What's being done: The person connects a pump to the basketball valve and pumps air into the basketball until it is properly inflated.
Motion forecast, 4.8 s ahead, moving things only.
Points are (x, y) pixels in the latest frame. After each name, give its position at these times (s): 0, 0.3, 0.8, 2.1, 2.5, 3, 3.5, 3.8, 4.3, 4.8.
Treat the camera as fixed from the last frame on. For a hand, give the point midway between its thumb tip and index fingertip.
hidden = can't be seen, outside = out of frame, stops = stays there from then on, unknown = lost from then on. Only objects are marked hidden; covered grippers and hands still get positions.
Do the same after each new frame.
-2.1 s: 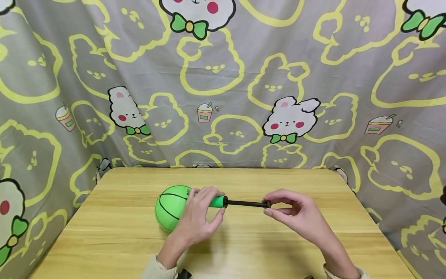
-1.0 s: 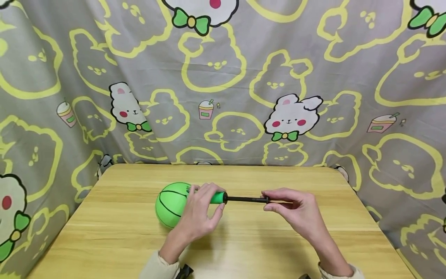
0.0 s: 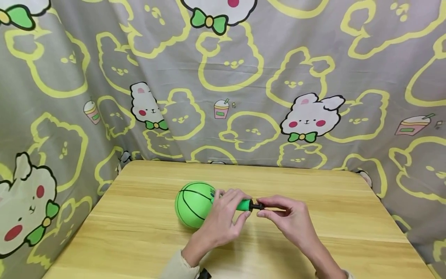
small green basketball: (195, 205) (197, 207) (207, 206) (210, 207) (211, 208) (212, 207) (213, 207) stops
green hand pump with black plunger: (236, 205) (241, 205) (250, 202) (253, 213) (254, 212) (255, 213) (257, 213) (260, 215) stops
left hand: (252, 208) (253, 206) (219, 201) (225, 205) (226, 205) (226, 205) (227, 205) stops
right hand: (260, 208) (265, 207) (274, 202) (232, 211) (234, 211) (233, 211) (236, 213) (238, 214) stops

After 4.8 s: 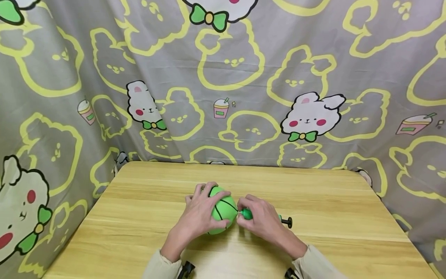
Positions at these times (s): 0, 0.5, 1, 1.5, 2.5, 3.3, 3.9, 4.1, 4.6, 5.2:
green hand pump with black plunger: (263, 218) (266, 218) (263, 218) (265, 218) (267, 219) (270, 221) (271, 224) (285, 225) (292, 223) (290, 225)
right hand: (241, 217) (243, 218) (239, 216) (240, 217) (244, 218) (247, 220) (249, 221) (260, 220) (273, 212) (280, 210)

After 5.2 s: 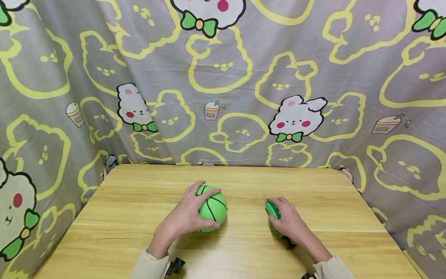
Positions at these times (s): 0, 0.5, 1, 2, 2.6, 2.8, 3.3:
small green basketball: (207, 208) (210, 209) (209, 209) (209, 208) (213, 211) (215, 211) (217, 211)

